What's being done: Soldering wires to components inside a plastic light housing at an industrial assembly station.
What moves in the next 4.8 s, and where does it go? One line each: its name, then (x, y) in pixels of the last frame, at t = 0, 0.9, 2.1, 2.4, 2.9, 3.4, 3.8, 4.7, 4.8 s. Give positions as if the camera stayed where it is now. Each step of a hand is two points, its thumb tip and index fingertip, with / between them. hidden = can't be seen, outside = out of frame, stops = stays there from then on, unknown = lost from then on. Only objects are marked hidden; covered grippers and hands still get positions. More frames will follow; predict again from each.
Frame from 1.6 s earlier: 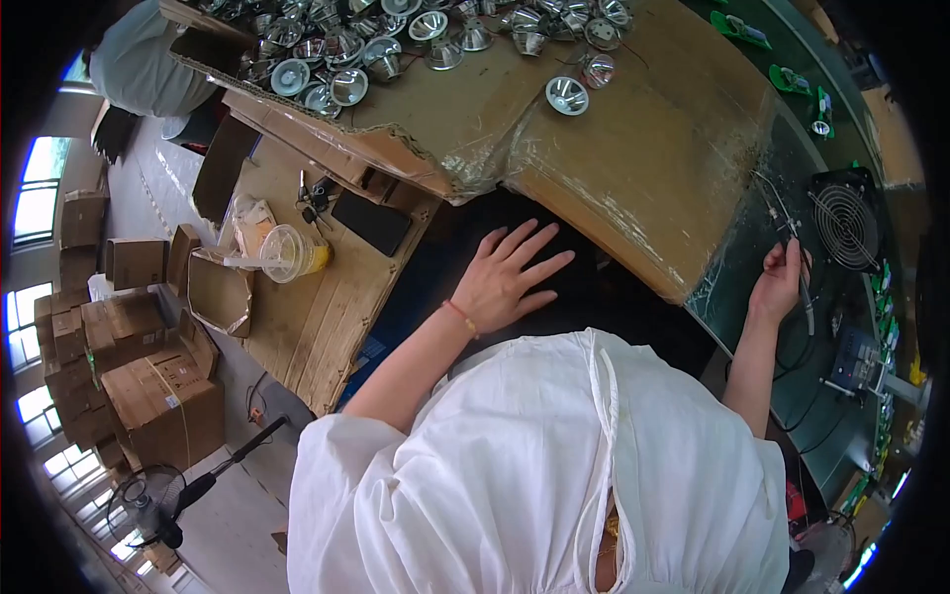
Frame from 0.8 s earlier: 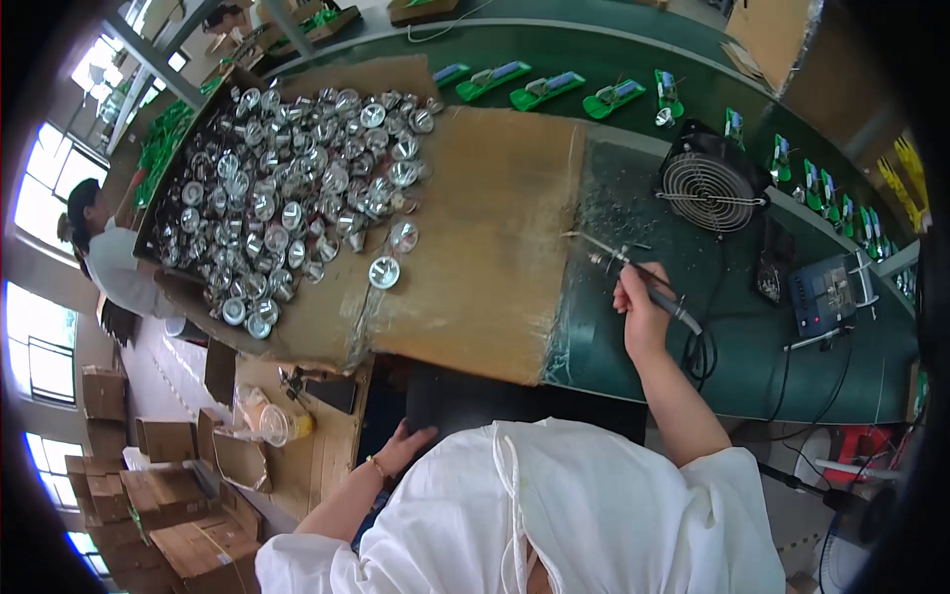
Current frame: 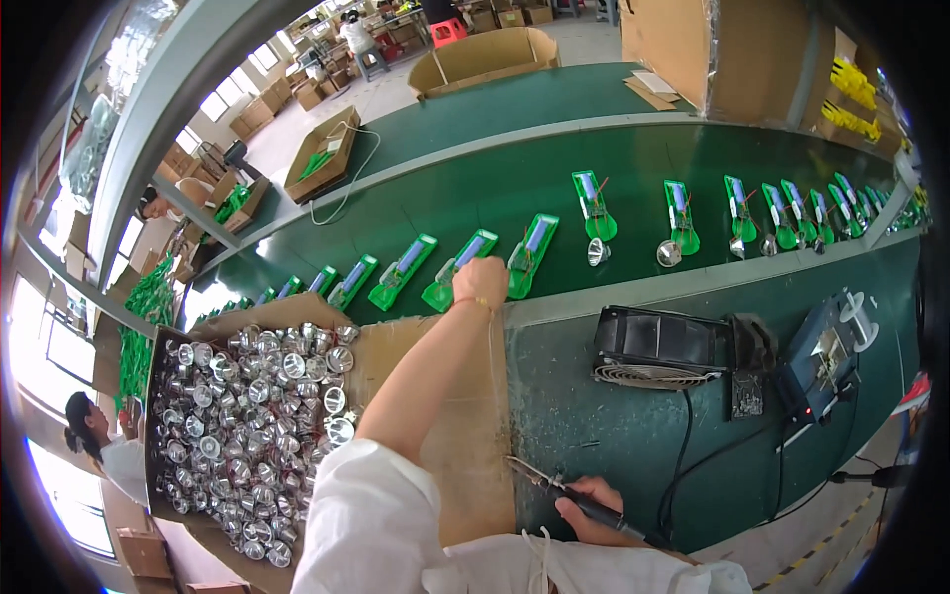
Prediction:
soldering iron with solder feed tube: (586, 505) (602, 491) (543, 516) (537, 511) (540, 511) (547, 515) (545, 517) (555, 520) (563, 517)
green light housing with battery: (531, 254) (531, 254) (531, 254) (531, 254) (531, 254) (531, 254) (531, 254) (531, 254) (486, 443)
silver reflector cup with wires: (359, 521) (359, 521) hidden hidden hidden (416, 512) (447, 527) stops
left hand: (502, 272)/(496, 278) (360, 527)/(352, 525) (448, 492)/(443, 491) (450, 493)/(446, 492) (451, 495)/(448, 495) (439, 508)/(434, 501) (463, 494)/(457, 494) stops
right hand: (559, 498)/(570, 489) (589, 489)/(595, 480) (522, 516)/(537, 508) (518, 509)/(532, 503) (520, 507)/(533, 501) (536, 513)/(548, 506) (525, 515)/(540, 508) (536, 515)/(551, 508) (540, 513)/(555, 506)

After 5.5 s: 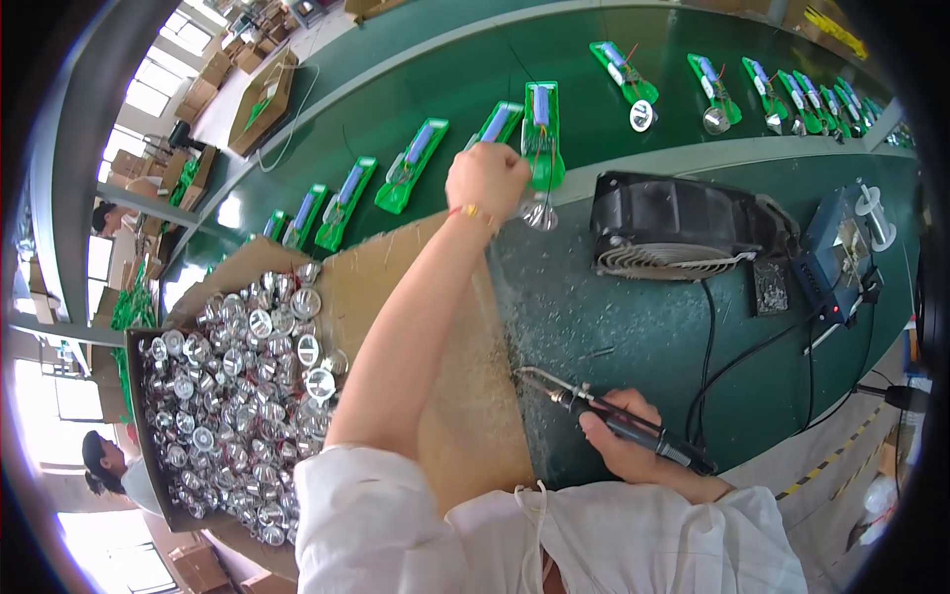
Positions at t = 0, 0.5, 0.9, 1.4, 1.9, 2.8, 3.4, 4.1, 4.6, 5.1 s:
soldering iron with solder feed tube: (616, 419) (619, 410) (613, 401) (616, 396) (614, 396) (623, 395) (614, 401) (619, 415) (626, 384) (639, 392)
green light housing with battery: (542, 134) (589, 122) stops
green light housing with battery: (494, 131) (494, 131) (494, 131) (494, 131) (494, 131) (494, 131) (494, 131) (498, 160) (448, 341) (467, 382)
green light housing with battery: (411, 163) (411, 163) (411, 163) (411, 163) (411, 163) (411, 163) (411, 163) (459, 148) (401, 322) (402, 320)
silver reflector cup with wires: (539, 214) (565, 174) stops
left hand: (518, 169)/(514, 174) outside outside outside outside unknown
right hand: (581, 418)/(597, 408) (583, 407)/(598, 401) (580, 399)/(593, 394) (585, 394)/(596, 389) (586, 394)/(598, 389) (600, 393)/(610, 387) (589, 399)/(600, 395) (590, 412)/(603, 403) (611, 383)/(619, 378) (620, 388)/(627, 381)

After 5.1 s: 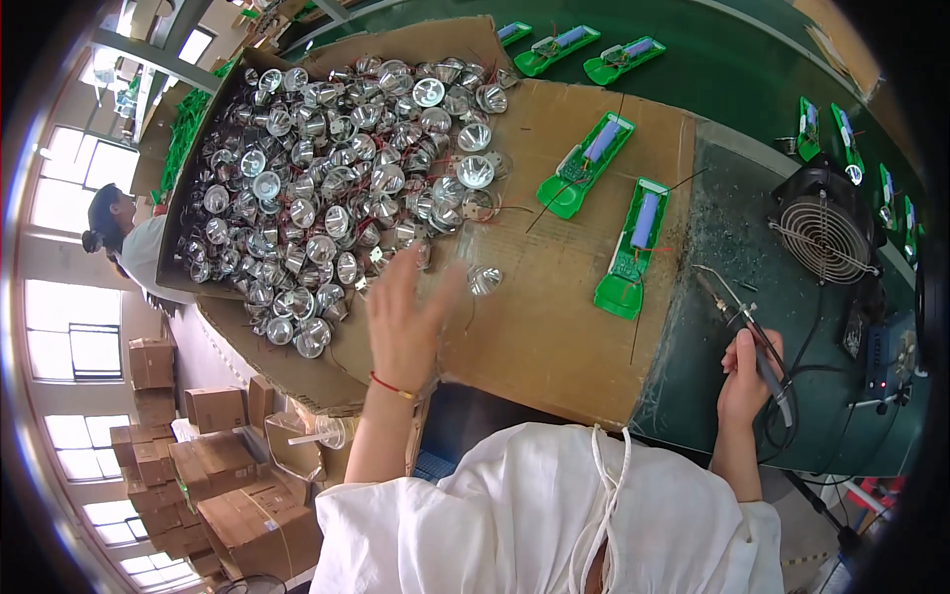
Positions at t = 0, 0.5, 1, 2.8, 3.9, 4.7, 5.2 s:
soldering iron with solder feed tube: (754, 342) (730, 368) (703, 359) (705, 352) (743, 355) (746, 343) (742, 355)
green light housing with battery: (632, 247) (632, 247) (632, 247) (632, 247) (679, 200) (759, 100) (759, 100)
green light housing with battery: (585, 165) (585, 165) (585, 165) (585, 165) (585, 165) (610, 217) (619, 271)
silver reflector cup with wires: (484, 279) (534, 292) hidden (593, 330) (647, 278) (734, 113) (734, 113)
left hand: (435, 298)/(457, 266) (548, 289)/(545, 283) (595, 285)/(589, 288) (609, 292)/(597, 293) (632, 237)/(620, 244) (616, 227)/(609, 159) (510, 208)/(502, 195)
right hand: (744, 328)/(746, 327) (719, 360)/(726, 356) (681, 347)/(696, 342) (684, 341)/(695, 340) (729, 340)/(738, 342) (733, 327)/(737, 330) (731, 337)/(736, 336)

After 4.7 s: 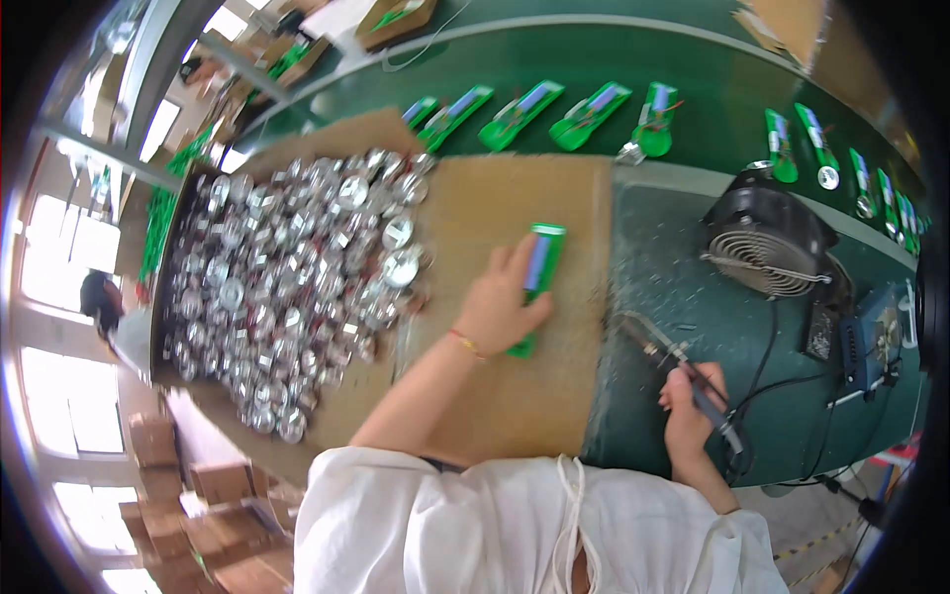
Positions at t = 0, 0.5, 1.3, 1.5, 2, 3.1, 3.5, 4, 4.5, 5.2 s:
soldering iron with solder feed tube: (690, 380) (685, 394) (641, 432) (633, 428) (635, 426) (637, 432) (650, 430) (683, 409) (679, 404) (689, 390)
green light housing with battery: (536, 285) (550, 336) (550, 336) (550, 336) (550, 336) (550, 336) (550, 336) (548, 338) (614, 98) (641, 91)
green light housing with battery: (589, 114) (589, 114) (589, 114) (589, 114) (589, 114) (589, 114) (589, 114) (589, 114) (589, 114) (654, 119)
silver reflector cup with wires: (411, 300) hidden hidden hidden hidden hidden hidden (511, 413) (579, 138) (593, 133)
left hand: (541, 296)/(525, 232) (443, 293)/(433, 283) (519, 371)/(510, 372) (524, 371)/(515, 372) unknown
right hand: (673, 368)/(679, 369) (669, 380)/(677, 377) (612, 426)/(628, 417) (608, 417)/(623, 411) (614, 414)/(628, 410) (611, 420)/(626, 414) (629, 417)/(642, 412) (665, 398)/(677, 396) (654, 396)/(669, 390) (678, 390)/(687, 388)

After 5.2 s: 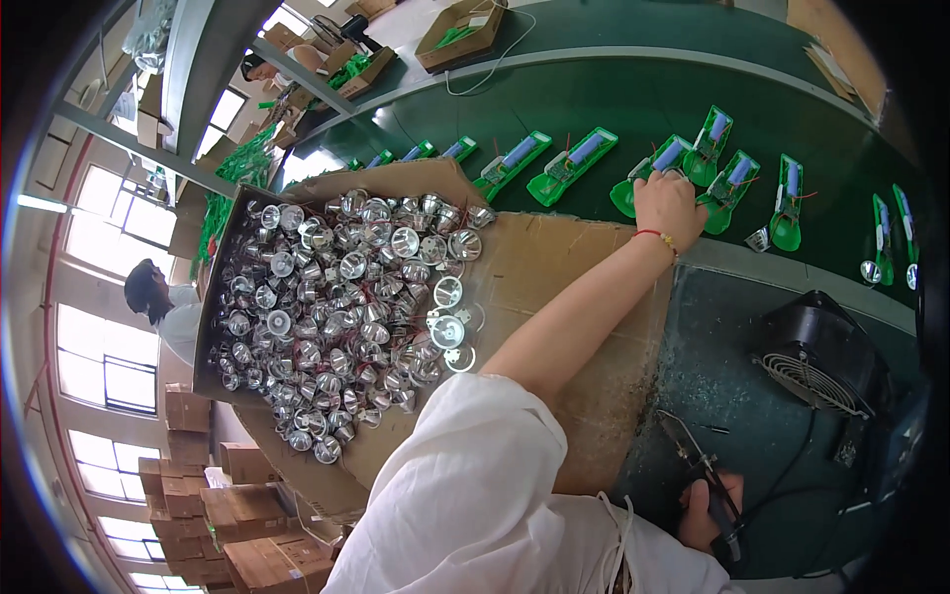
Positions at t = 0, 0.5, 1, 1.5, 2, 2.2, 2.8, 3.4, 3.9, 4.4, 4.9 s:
soldering iron with solder feed tube: (708, 483) (713, 473) (725, 473) (731, 467) (728, 470) (725, 466) (721, 475) (722, 476) (721, 470) (703, 491) (642, 515)
green light housing with battery: (727, 190) (621, 402) (621, 402) (632, 405) (573, 402) stops
silver reflector cup with wires: hidden hidden hidden (469, 356) (469, 356) (469, 356) (469, 356) hidden hidden (516, 442) hidden
left hand: (698, 209)/(681, 208) (515, 375)/(489, 357) (506, 375)/(485, 355) (616, 426)/(598, 417) (532, 415)/(504, 389) (456, 363)/(414, 332) (490, 403)/(479, 393) (523, 351)/(497, 346) (512, 359)/(497, 354) (518, 417)/(514, 408) (544, 432)/(539, 434)
right hand: (697, 483)/(708, 479) (707, 468)/(714, 464) (716, 457)/(720, 455) (723, 451)/(725, 450) (721, 453)/(722, 454) (719, 453)/(720, 455) (714, 462)/(715, 465) (717, 464)/(716, 467) (714, 456)/(715, 460) (685, 482)/(701, 475) (618, 500)/(637, 496)

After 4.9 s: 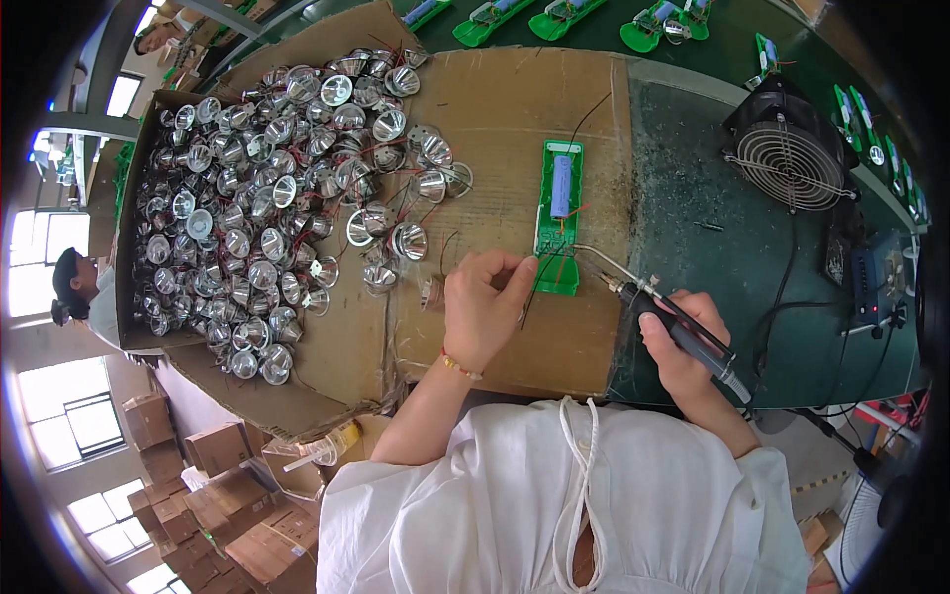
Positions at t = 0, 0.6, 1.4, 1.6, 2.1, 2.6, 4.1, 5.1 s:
soldering iron with solder feed tube: (675, 327) (666, 319) (662, 308) (662, 307) (667, 308) (723, 303) (721, 276) (725, 301)
green light housing with battery: (558, 217) (558, 217) (558, 217) (558, 217) (558, 217) (556, 218) (668, 16) (668, 16)
silver reflector cup with wires: hidden hidden hidden hidden hidden (537, 327) (643, 46) (643, 46)
left hand: (529, 261)/(522, 269) (530, 262)/(521, 272) (533, 262)/(523, 277) (533, 264)/(524, 281) (531, 263)/(525, 280) (528, 269)/(515, 278) (487, 222)/(455, 185) (490, 205)/(482, 178)
right hand: (643, 315)/(662, 307) (635, 305)/(652, 304) (633, 292)/(647, 293) (632, 291)/(646, 291) (642, 294)/(655, 289) (702, 290)/(712, 290) (710, 264)/(715, 266) (712, 289)/(715, 285)

